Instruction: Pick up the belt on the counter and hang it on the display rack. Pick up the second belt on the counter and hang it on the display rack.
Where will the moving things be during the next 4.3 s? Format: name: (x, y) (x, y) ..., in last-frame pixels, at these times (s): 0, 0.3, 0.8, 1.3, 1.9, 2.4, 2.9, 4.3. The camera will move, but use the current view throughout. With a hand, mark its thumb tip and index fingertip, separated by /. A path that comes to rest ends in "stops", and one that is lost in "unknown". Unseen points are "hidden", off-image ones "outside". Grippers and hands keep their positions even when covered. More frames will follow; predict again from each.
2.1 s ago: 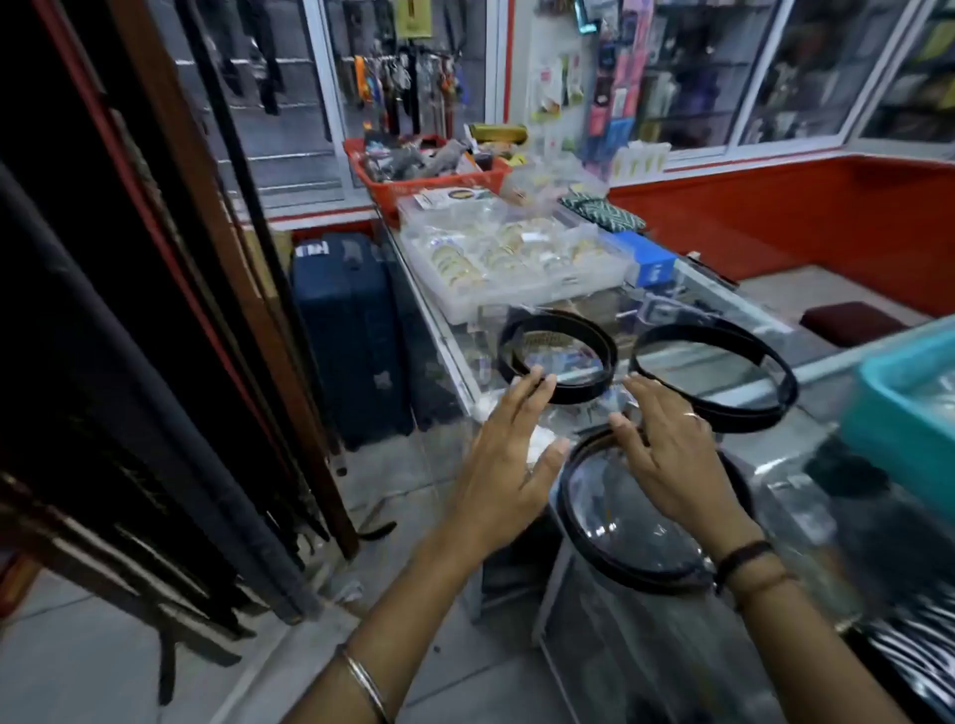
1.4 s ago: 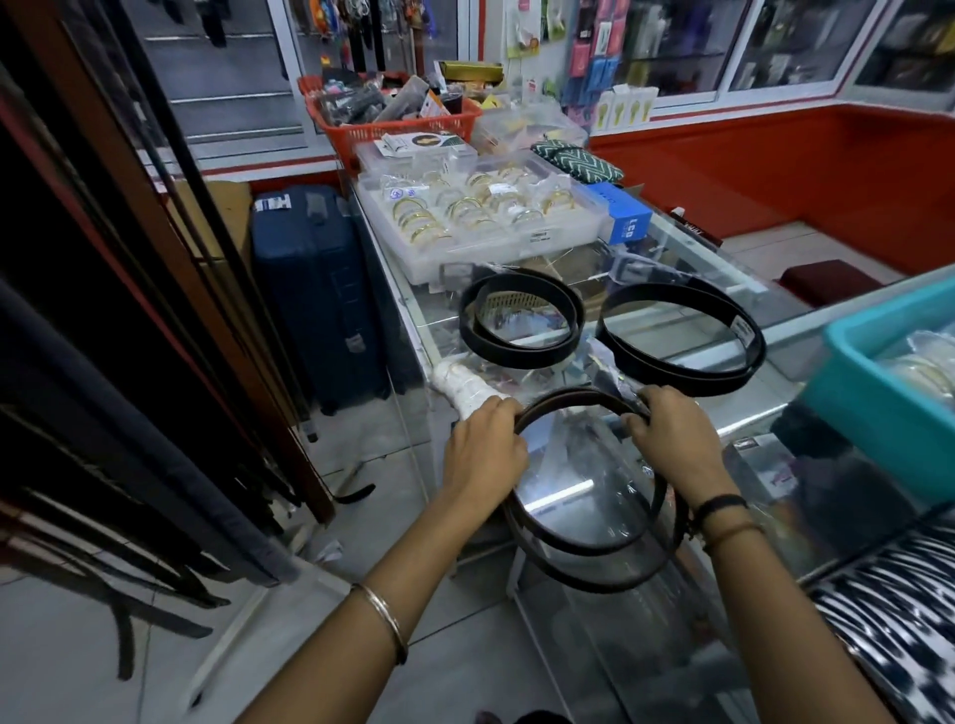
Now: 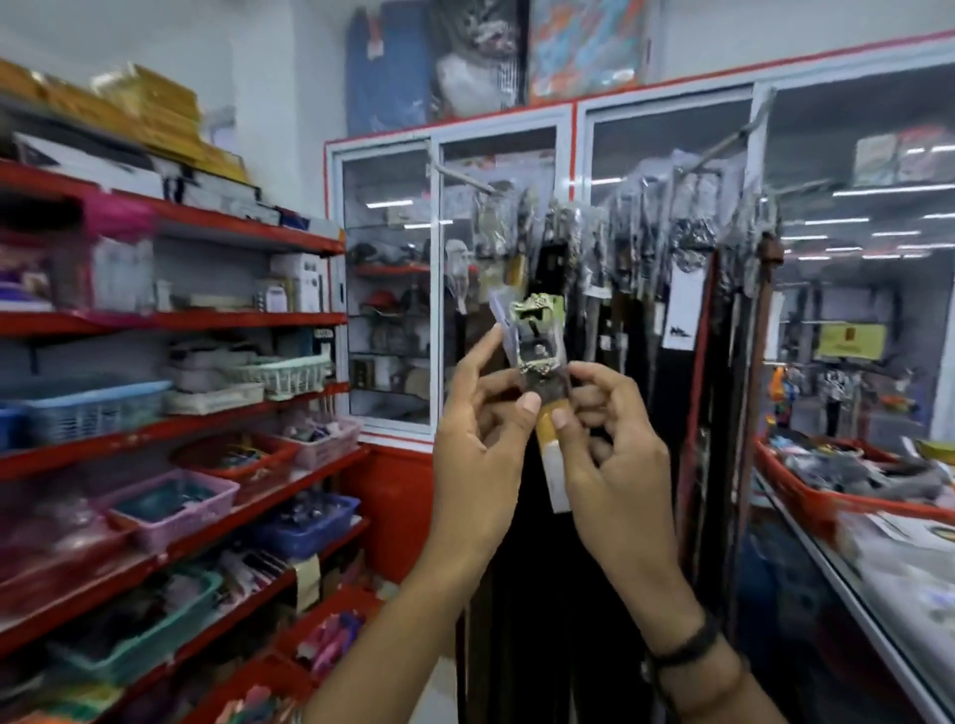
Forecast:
dark brown belt with yellow-white tag: (558, 530) (462, 415) (434, 368) (464, 381) (507, 437) stops
black belt with yellow label: outside outside outside outside outside outside outside (869, 654)
left hand: (539, 390)/(515, 324) (446, 274)/(424, 218) (420, 194)/(413, 172) (453, 244)/(447, 209) (700, 439)/(704, 412) outside outside (865, 467)/(844, 456)
right hand: (554, 407)/(562, 361) (469, 291)/(472, 241) (443, 206)/(445, 177) (469, 258)/(474, 226) (780, 431)/(769, 399) outside outside (917, 582)/(942, 570)

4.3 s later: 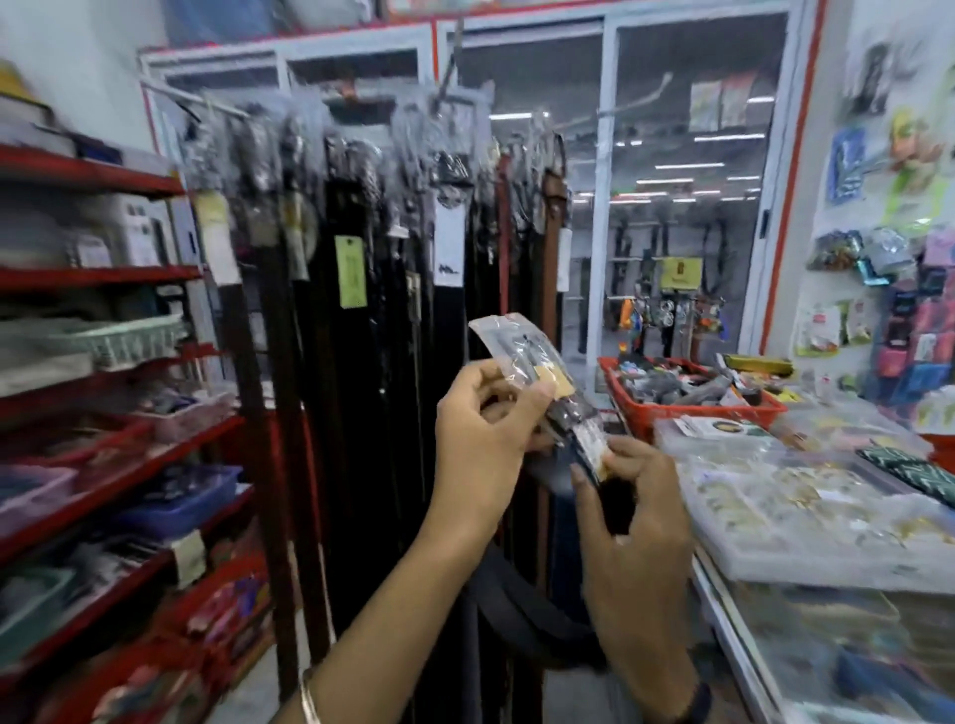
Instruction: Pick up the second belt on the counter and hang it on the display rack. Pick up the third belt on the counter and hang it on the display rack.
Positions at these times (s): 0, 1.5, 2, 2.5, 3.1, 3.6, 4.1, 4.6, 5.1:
black belt with yellow label: (552, 530) (473, 286) (460, 355) stops
black belt with white tag: outside outside outside outside outside outside (941, 712) (641, 615) (541, 420)
left hand: (549, 380)/(537, 373) (445, 98)/(436, 55) (446, 191)/(446, 151) (733, 466)/(743, 452) outside outside (817, 610)/(816, 601) (556, 503)/(545, 498) (506, 280)/(490, 222)
right hand: (576, 469)/(595, 457) (441, 153)/(488, 100) (484, 224)/(497, 178) (808, 466)/(803, 441) outside outside outside (674, 485)/(674, 457) (502, 325)/(546, 259)

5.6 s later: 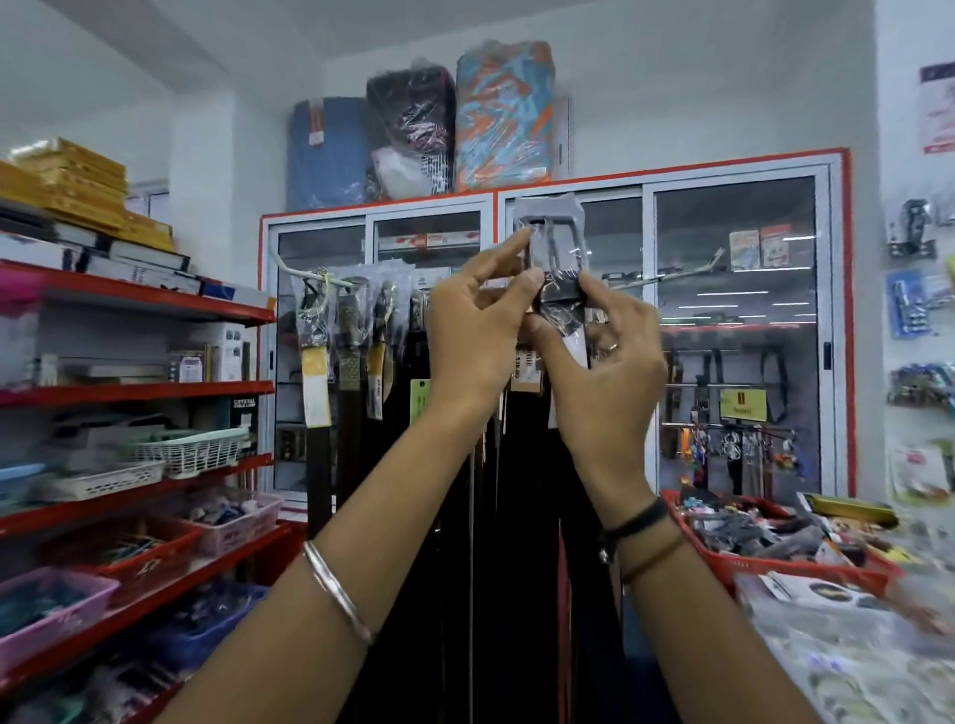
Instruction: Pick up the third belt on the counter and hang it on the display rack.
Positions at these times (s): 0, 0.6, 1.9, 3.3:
black belt with white tag: (579, 478) (547, 480) (541, 527) (541, 527)
left hand: (537, 272)/(531, 229) (521, 306)/(521, 262) (436, 393)/(443, 349) (344, 418)/(337, 362)
right hand: (536, 313)/(582, 266) (529, 336)/(559, 296) (511, 401)/(514, 358) (375, 519)/(373, 462)

